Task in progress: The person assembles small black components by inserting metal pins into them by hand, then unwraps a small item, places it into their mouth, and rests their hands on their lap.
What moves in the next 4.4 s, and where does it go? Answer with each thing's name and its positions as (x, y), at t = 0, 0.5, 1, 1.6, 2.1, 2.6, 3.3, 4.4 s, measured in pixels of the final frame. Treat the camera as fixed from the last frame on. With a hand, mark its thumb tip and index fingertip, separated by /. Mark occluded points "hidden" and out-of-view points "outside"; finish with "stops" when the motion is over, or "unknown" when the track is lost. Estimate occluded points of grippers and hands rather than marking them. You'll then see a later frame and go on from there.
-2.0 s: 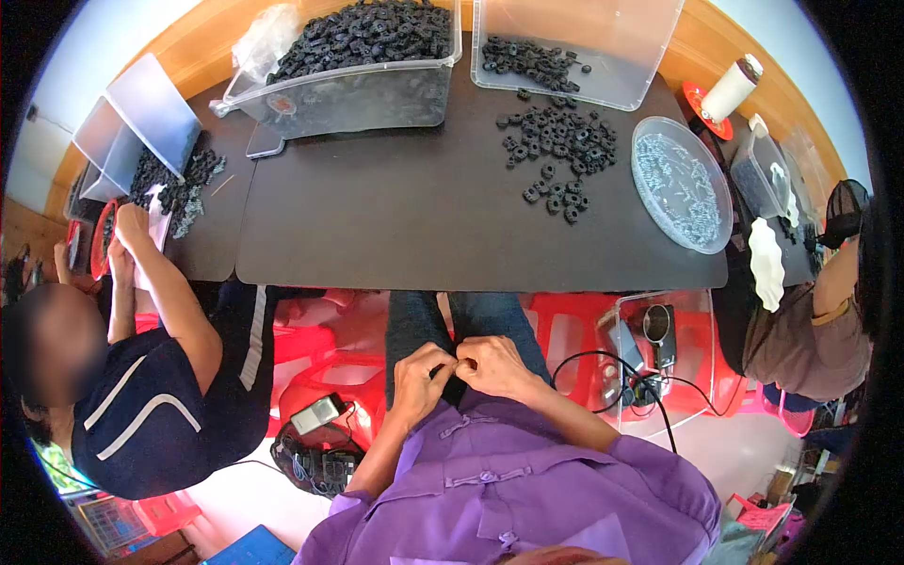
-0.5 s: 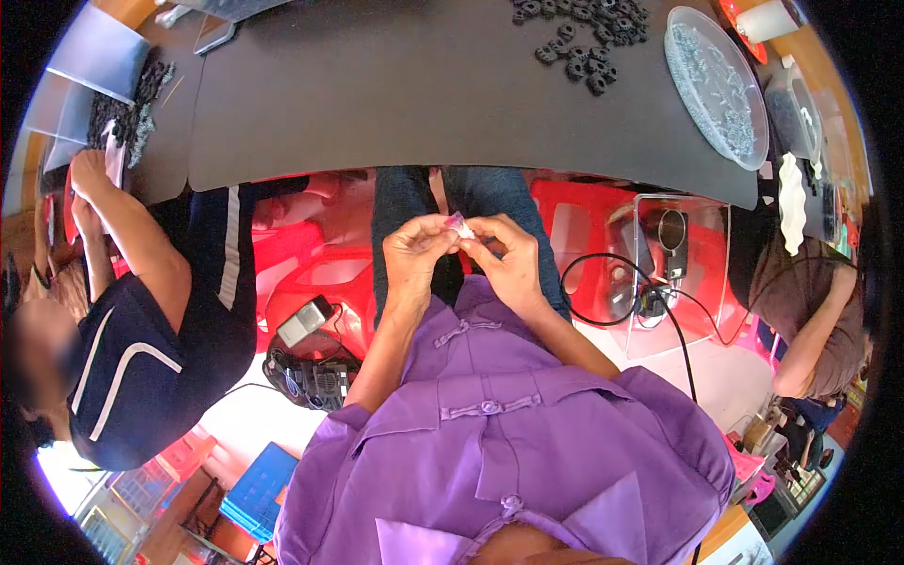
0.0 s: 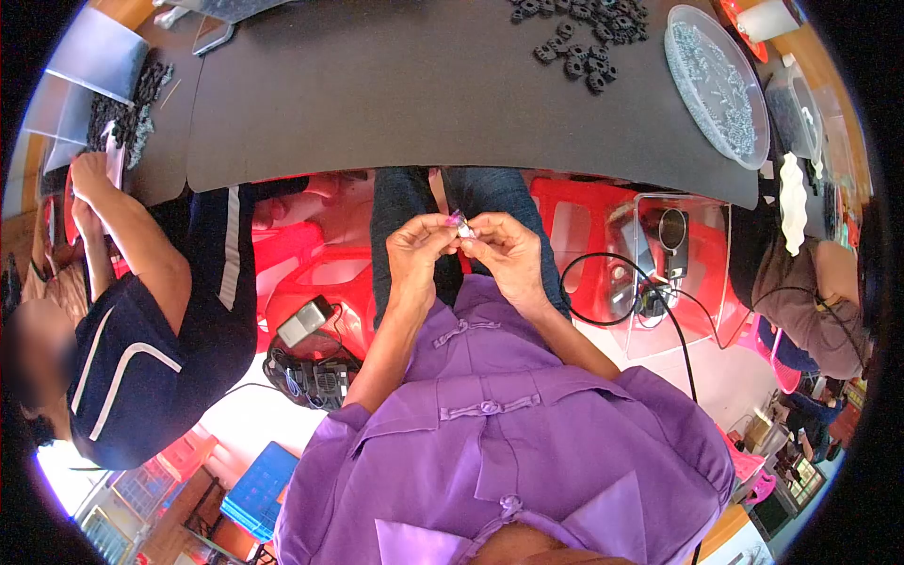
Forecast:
purple candy wrapper: (458, 220) (457, 222) (463, 226) (467, 251) hidden hidden (452, 250) (464, 260)
small white candy: (466, 232) (467, 239) (470, 243) (467, 258) hidden hidden (443, 234) (462, 242)
left hand: (451, 228)/(451, 220) (454, 226)/(454, 213) (452, 225)/(455, 220) (460, 238)/(463, 237) (458, 261)/(458, 258) (465, 272)/(461, 273) (431, 210)/(436, 208) (454, 226)/(455, 213)
right hand: (466, 240)/(469, 225) (475, 232)/(469, 222) (477, 231)/(473, 230) (480, 240)/(480, 240) (474, 258)/(481, 260) (467, 253)/(468, 261) (469, 265)/(477, 271) (469, 249)/(467, 232)

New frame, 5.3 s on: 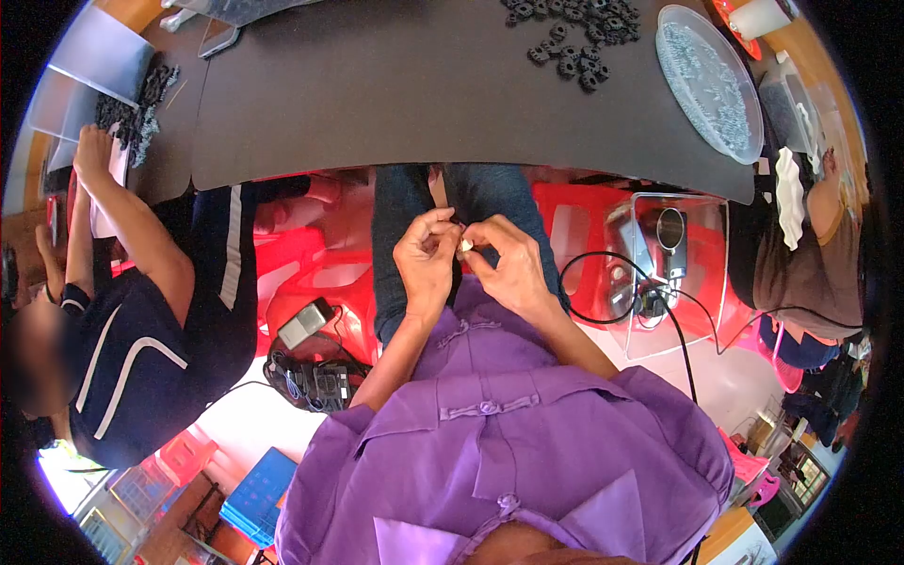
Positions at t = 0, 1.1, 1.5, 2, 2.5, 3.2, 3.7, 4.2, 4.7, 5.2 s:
purple candy wrapper: (460, 234) (466, 257) (469, 260) (424, 246) (436, 255) (444, 270) (442, 290) (471, 232) hidden hidden
small white candy: (466, 244) (599, 532) (607, 557) hidden hidden hidden hidden hidden hidden hidden
left hand: (453, 226)/(450, 211) (457, 240)/(458, 226) (457, 242)/(458, 228) (418, 244)/(417, 235) (428, 255)/(428, 248) (439, 273)/(430, 262) (440, 290)/(436, 283) (442, 288)/(437, 270) (394, 202)/(366, 186) (378, 262)/(370, 248)
right hand: (473, 250)/(473, 238) (632, 528)/(584, 541) (636, 515)/(564, 514) (441, 280)/(436, 249) (453, 265)/(447, 255) (451, 274)/(447, 265) (447, 294)/(445, 291) (471, 224)/(473, 220) (465, 99)/(464, 91) (437, 119)/(438, 112)

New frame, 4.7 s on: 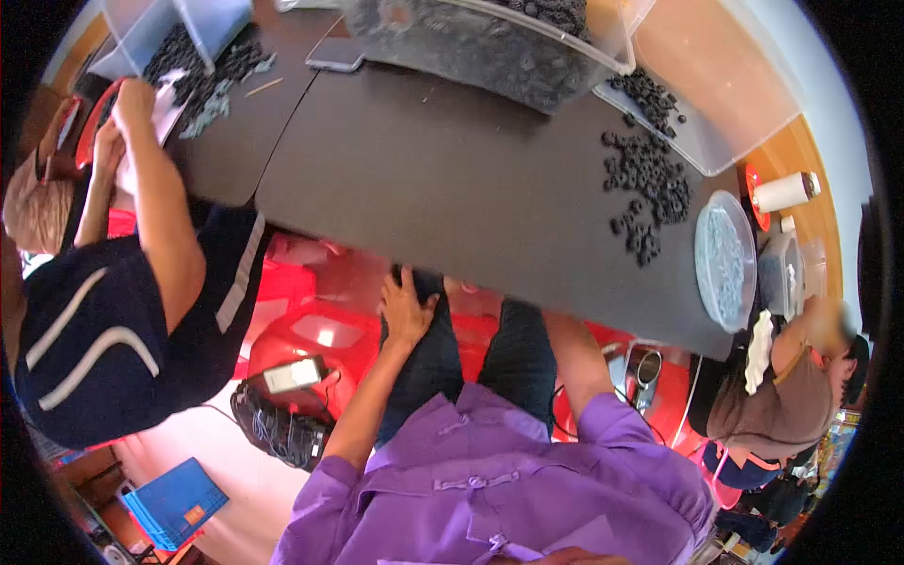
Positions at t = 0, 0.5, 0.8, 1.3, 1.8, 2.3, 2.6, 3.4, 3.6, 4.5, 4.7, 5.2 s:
left hand: (431, 294)/(409, 269) (383, 336)/(377, 320) (372, 337)/(363, 320) (445, 296)/(430, 278) (444, 299)/(413, 262) (455, 305)/(428, 268) (460, 305)/(432, 267) (455, 308)/(424, 264) (455, 306)/(426, 264) (449, 299)/(423, 263) stops
right hand: (519, 217)/(520, 209) (477, 219)/(480, 212) (460, 228)/(464, 220) (528, 261)/(534, 253) (498, 327)/(498, 313) (492, 336)/(491, 328) (496, 341)/(495, 333) (499, 357)/(499, 349) (502, 354)/(503, 345) (523, 265)/(524, 258) (528, 267)/(525, 254) (538, 234)/(535, 227)

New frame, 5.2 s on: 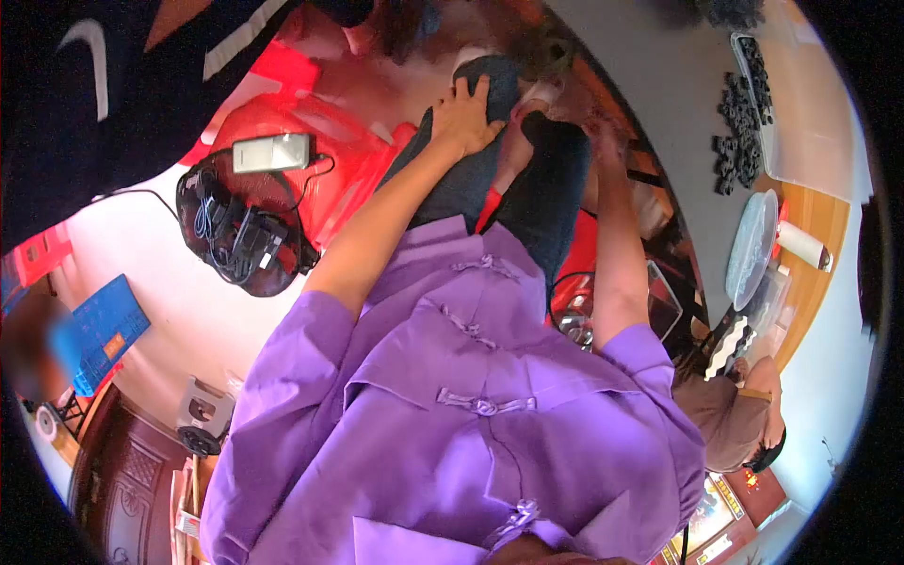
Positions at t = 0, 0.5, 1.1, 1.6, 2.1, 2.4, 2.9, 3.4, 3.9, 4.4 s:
left hand: (500, 125)/(483, 75) (436, 131)/(434, 122) (430, 130)/(428, 113) (447, 127)/(447, 106) (503, 126)/(490, 71) (495, 124)/(478, 71) (494, 124)/(475, 71) (498, 126)/(479, 70) outside/(532, 548) outside/(559, 560)
right hand: (598, 116)/(596, 108) (618, 63)/(617, 58) (559, 68)/(561, 64) (529, 88)/(531, 83) (516, 155)/(516, 147) (496, 173)/(496, 167) (493, 180)/(490, 171) (494, 177)/(489, 166) (493, 182)/(494, 181) (487, 189)/(487, 184)

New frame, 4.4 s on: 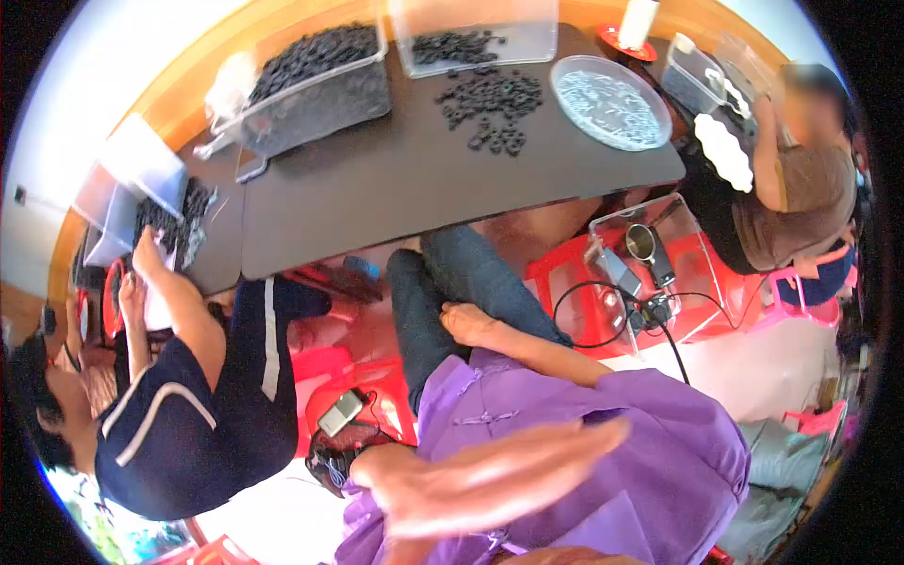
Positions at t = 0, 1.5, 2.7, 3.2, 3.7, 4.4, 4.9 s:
small black plastic component: hidden hidden hidden (467, 147) (462, 146) (443, 160) (439, 158)
left hand: outside/(571, 516) (393, 180)/(392, 172) (396, 180)/(396, 171) (404, 178)/(404, 173) (470, 146)/(461, 133) (450, 160)/(438, 146) (443, 158)/(436, 145)
right hand: (453, 327)/(452, 324) (501, 88)/(511, 63) (523, 122)/(529, 98) (561, 132)/(559, 126) (556, 138)/(555, 133) (623, 105)/(620, 99) (610, 97)/(611, 94)

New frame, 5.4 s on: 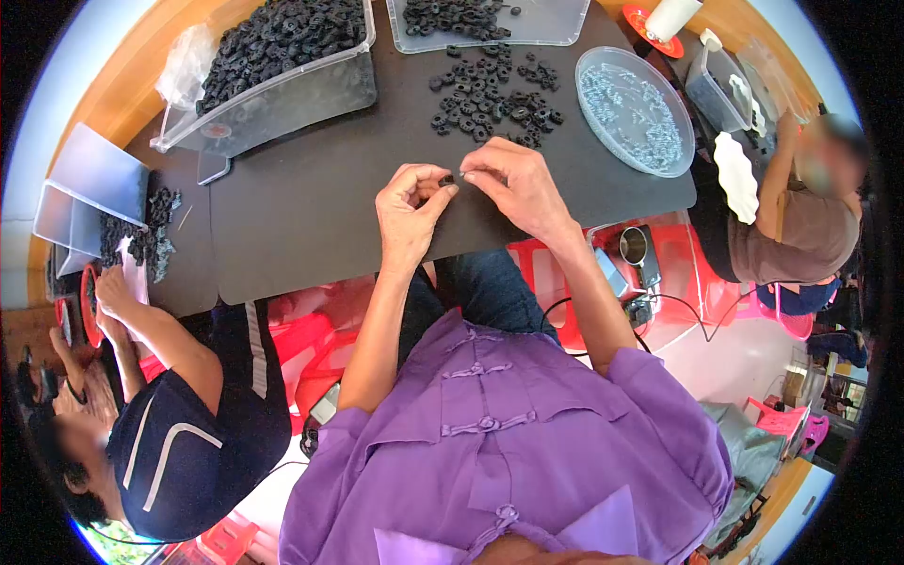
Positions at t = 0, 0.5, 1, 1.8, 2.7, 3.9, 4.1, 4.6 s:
small metal pin: hidden hidden hidden (523, 142) (462, 183) hidden hidden hidden
right hand: (472, 174)/(471, 165) (467, 186)/(472, 178) (530, 148)/(531, 143) (535, 148)/(528, 138) (474, 179)/(470, 172) (466, 187)/(457, 180) (464, 200)/(453, 167) (455, 204)/(454, 170)

